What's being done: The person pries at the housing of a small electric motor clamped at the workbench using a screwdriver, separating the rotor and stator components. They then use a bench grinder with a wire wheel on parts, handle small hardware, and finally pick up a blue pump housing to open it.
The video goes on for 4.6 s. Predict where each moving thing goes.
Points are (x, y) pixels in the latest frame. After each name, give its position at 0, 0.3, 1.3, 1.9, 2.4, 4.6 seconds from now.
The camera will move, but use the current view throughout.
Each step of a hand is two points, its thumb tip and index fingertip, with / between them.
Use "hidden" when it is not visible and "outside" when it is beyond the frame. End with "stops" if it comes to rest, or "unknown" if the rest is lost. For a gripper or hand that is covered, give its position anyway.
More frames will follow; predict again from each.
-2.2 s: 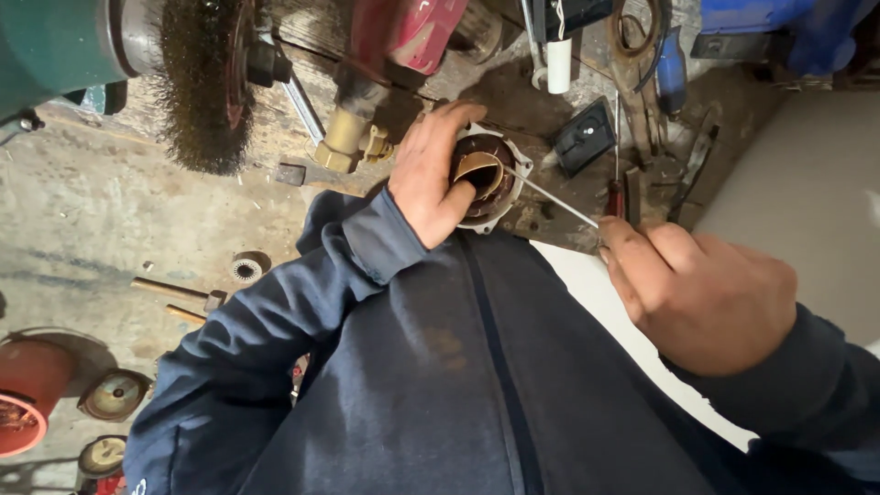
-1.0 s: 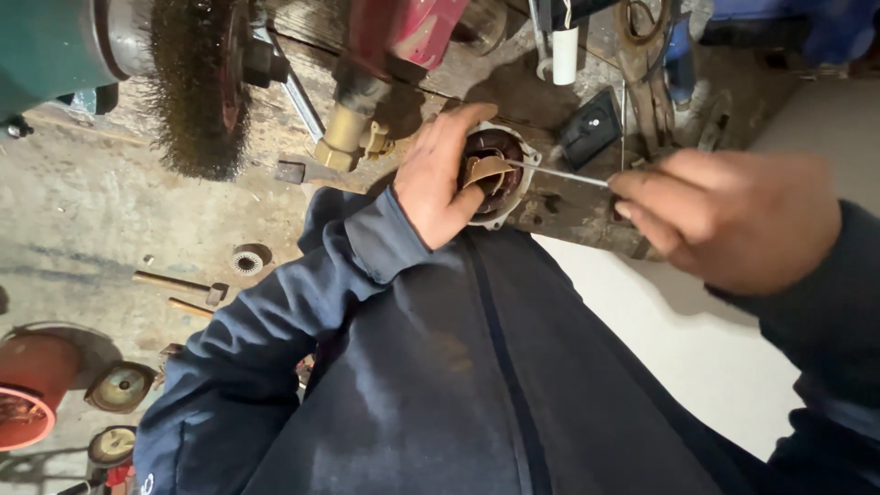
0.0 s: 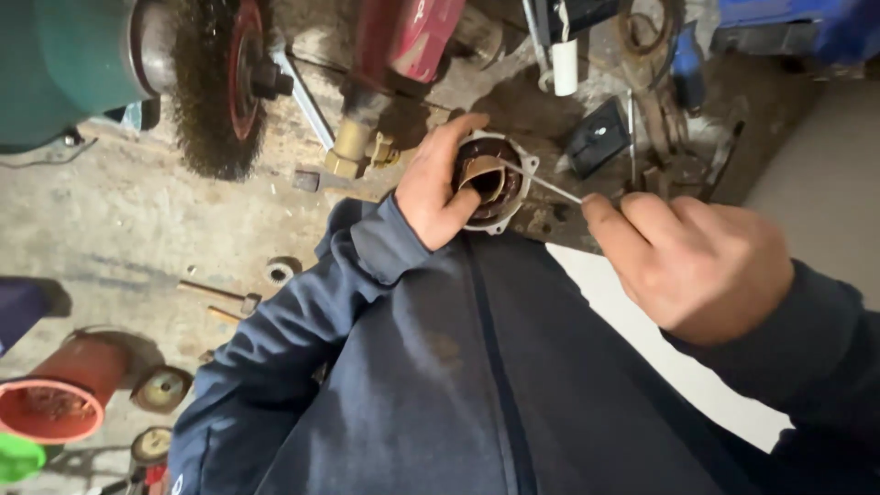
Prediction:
maroon motor stator housing: (488, 182) (494, 179) (494, 201) (498, 196) (486, 194) hidden
long screwdriver with dark handle: (580, 201) (591, 199) (586, 204) (577, 186) (521, 150) hidden
brown insulating paper ring: (483, 177) (487, 175) (485, 196) (489, 191) (479, 190) hidden
left hand: (463, 195)/(476, 116) (464, 190)/(479, 105) (462, 206)/(502, 117) (462, 205)/(497, 115) (458, 204)/(476, 114) (547, 149)/(552, 91)
right hand: (621, 235)/(602, 200) (630, 231)/(605, 192) (630, 221)/(610, 197) (628, 199)/(620, 180) (537, 151)/(550, 129) unknown

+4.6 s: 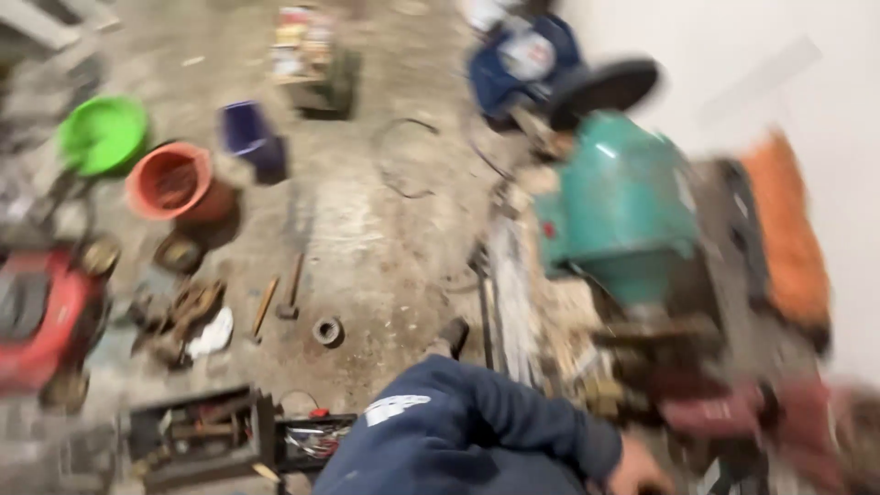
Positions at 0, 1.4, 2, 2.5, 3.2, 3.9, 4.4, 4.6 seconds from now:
maroon motor stator housing: hidden (661, 460) (648, 458) (622, 449) (627, 451) (623, 452) (649, 461) outside
brown insulating paper ring: hidden (637, 467) (622, 467) (608, 457) (609, 457) (609, 460) (612, 461) (645, 489)
left hand: outside (661, 454)/(673, 454) (655, 457)/(659, 460) (649, 448)/(648, 451) (652, 461)/(649, 459) (654, 463)/(641, 459) (636, 464)/(631, 446) (630, 494)/(636, 476)

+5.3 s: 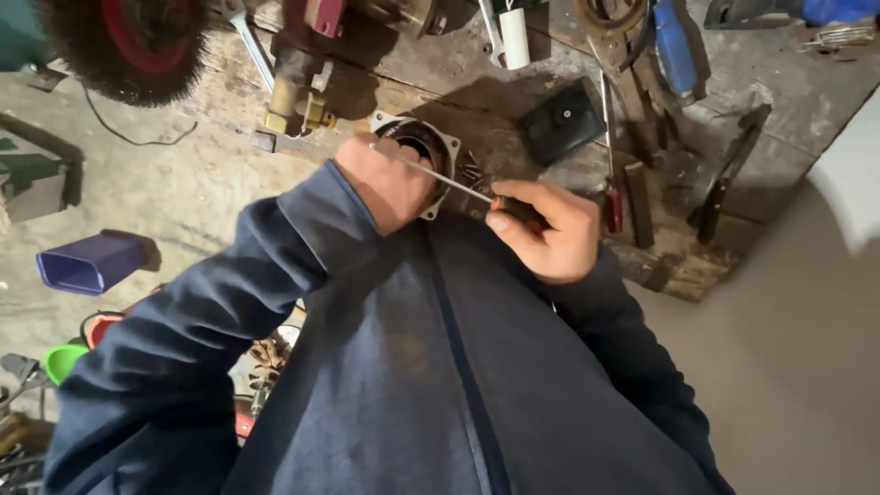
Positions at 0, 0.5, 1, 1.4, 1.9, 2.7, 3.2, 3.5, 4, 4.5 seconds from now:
maroon motor stator housing: (415, 162) (429, 178) (409, 175) (406, 158) (362, 131) (362, 131) (360, 129) (369, 101) (387, 102) (368, 144)
long screwdriver with dark handle: (474, 193) (478, 123) (445, 135) (452, 134) (449, 203) (546, 147) (461, 180) (434, 148) (464, 144) (435, 136)
brown insulating paper ring: (414, 151) (425, 166) (414, 164) (326, 187) (328, 219) (503, 171) (520, 151) stops
left hand: (419, 185)/(405, 184) (409, 191)/(399, 187) (373, 193)/(383, 178) (268, 230)/(274, 220) (324, 249)/(313, 226) (325, 195)/(328, 165) (355, 206)/(316, 85) (398, 181)/(322, 52) (403, 162)/(350, 57) (380, 197)/(339, 119)
right hand: (495, 216)/(503, 186) (444, 185)/(475, 137) (426, 186)/(450, 160) (422, 189)/(454, 161) (417, 207)/(436, 176) (518, 179)/(541, 159) (457, 199)/(477, 166) (427, 203)/(444, 154) (442, 186)/(462, 149) (423, 178)/(436, 146)

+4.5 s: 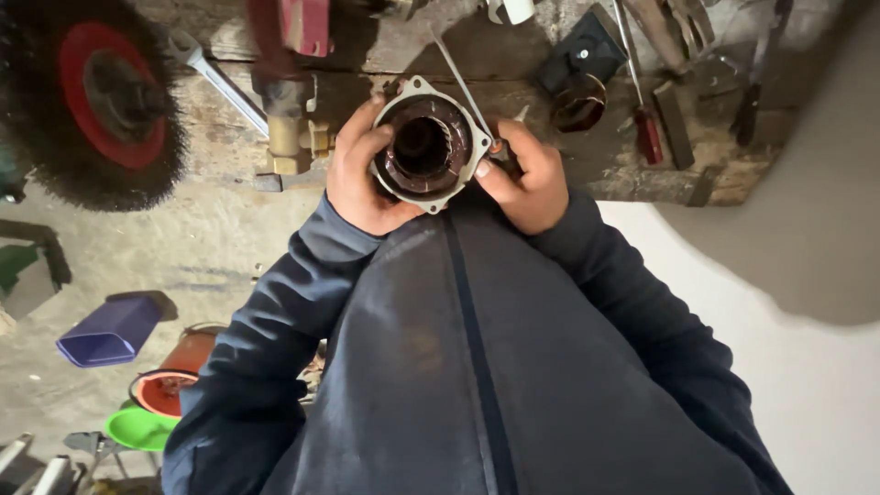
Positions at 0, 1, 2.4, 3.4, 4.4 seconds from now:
maroon motor stator housing: (428, 146) (421, 151) (412, 113) (451, 133) (453, 166)
long screwdriver with dark handle: (480, 117) (480, 127) (506, 168) (592, 141) (618, 148)
left hand: (438, 196)/(383, 130) (432, 199)/(375, 136) (422, 164)/(355, 84) (464, 189)/(429, 137) (457, 182)/(509, 112)
right hand: (479, 164)/(483, 127) (472, 171)/(487, 150) (510, 203)/(517, 189) (568, 176)/(575, 155) (597, 159)/(608, 151)

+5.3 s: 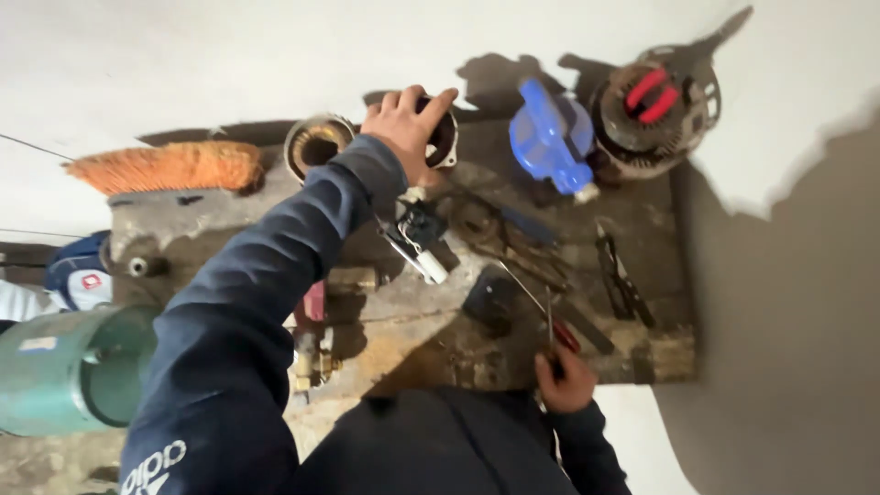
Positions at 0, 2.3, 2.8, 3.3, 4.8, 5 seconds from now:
maroon motor stator housing: (426, 133) (271, 167) stops
long screwdriver with dark handle: (553, 341) (547, 322) (539, 326) (543, 333) (508, 299) (508, 299)
orange-bristled broom head: (172, 170) hidden (414, 16) outside (703, 280) (658, 258)
right hand: (541, 356)/(555, 344) (542, 345)/(552, 333) (531, 349)/(542, 336) (536, 356)/(547, 346) (680, 334)/(727, 332) (685, 307)/(724, 298)

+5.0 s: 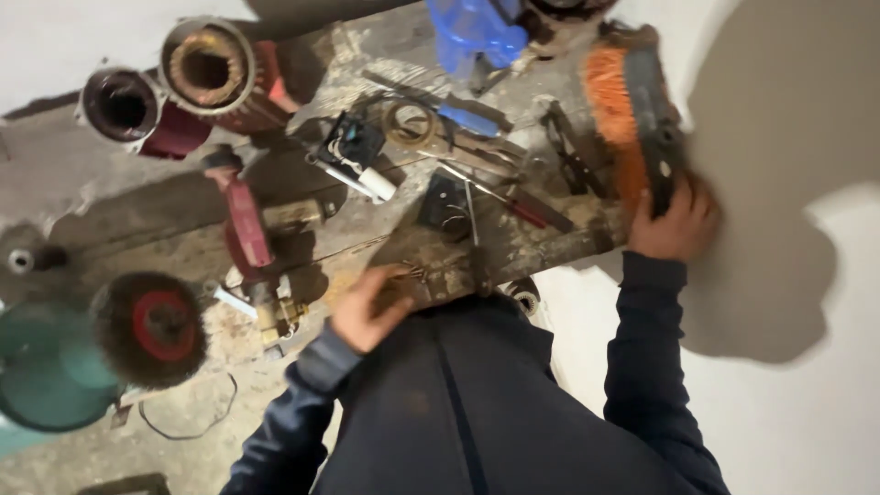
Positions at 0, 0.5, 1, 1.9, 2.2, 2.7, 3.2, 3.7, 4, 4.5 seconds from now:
orange-bristled broom head: (637, 127) outside stops
red pump body with rotor and brass fitting: (253, 231) (253, 231) (247, 253) outside outside outside outside outside stops
left hand: (406, 303)/(401, 269) (310, 341)/(266, 319) (307, 340)/(259, 322) (272, 373)/(262, 363) (280, 371)/(270, 355) (283, 361)/(270, 341) (267, 357)/(255, 343) (279, 353)/(264, 336) (303, 348)/(300, 338) (294, 327)/(287, 309)
right hand: (643, 191)/(678, 173) (358, 260)/(344, 221) (293, 260)/(277, 226) outside outside (12, 182)/outside (6, 169)/outside outside (122, 196)/(97, 163) (373, 262)/(367, 231)

